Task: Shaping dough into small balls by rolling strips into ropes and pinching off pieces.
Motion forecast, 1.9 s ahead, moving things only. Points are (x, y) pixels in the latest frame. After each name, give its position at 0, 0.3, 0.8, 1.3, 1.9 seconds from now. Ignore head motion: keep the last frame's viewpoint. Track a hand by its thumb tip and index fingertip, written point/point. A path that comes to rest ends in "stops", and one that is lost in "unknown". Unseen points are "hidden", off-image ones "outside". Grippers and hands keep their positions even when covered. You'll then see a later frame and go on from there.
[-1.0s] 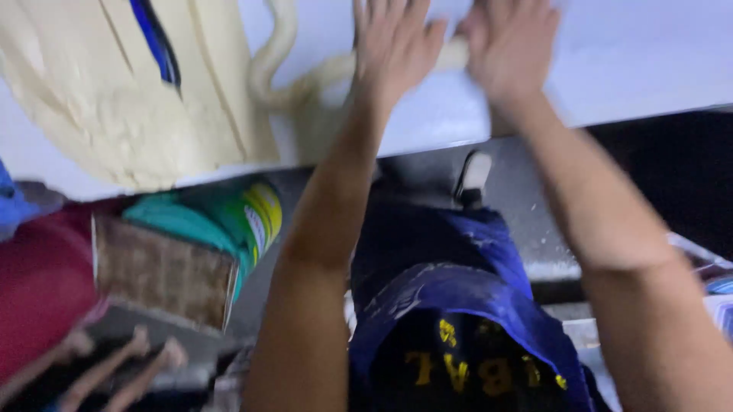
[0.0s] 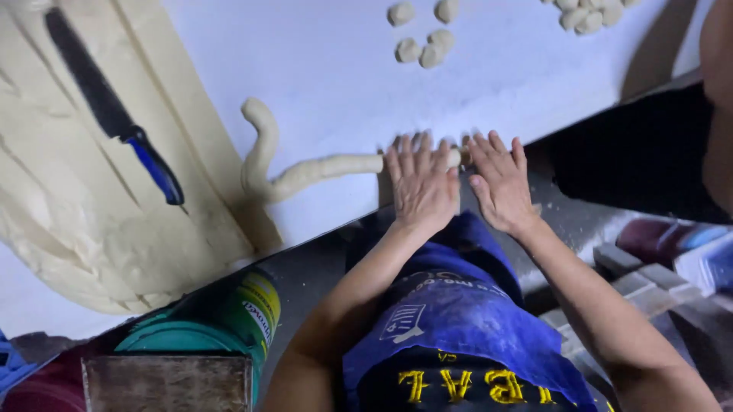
long dough rope: (338, 166) (351, 160) (372, 152) (326, 166) (340, 182)
left hand: (454, 171)/(442, 141) (454, 117)/(451, 85) (445, 121)/(444, 92) (412, 157)/(400, 122) (410, 173)/(389, 140)
right hand: (465, 182)/(464, 144) (455, 120)/(451, 82) (453, 125)/(448, 96) (451, 161)/(451, 129) (477, 164)/(473, 130)

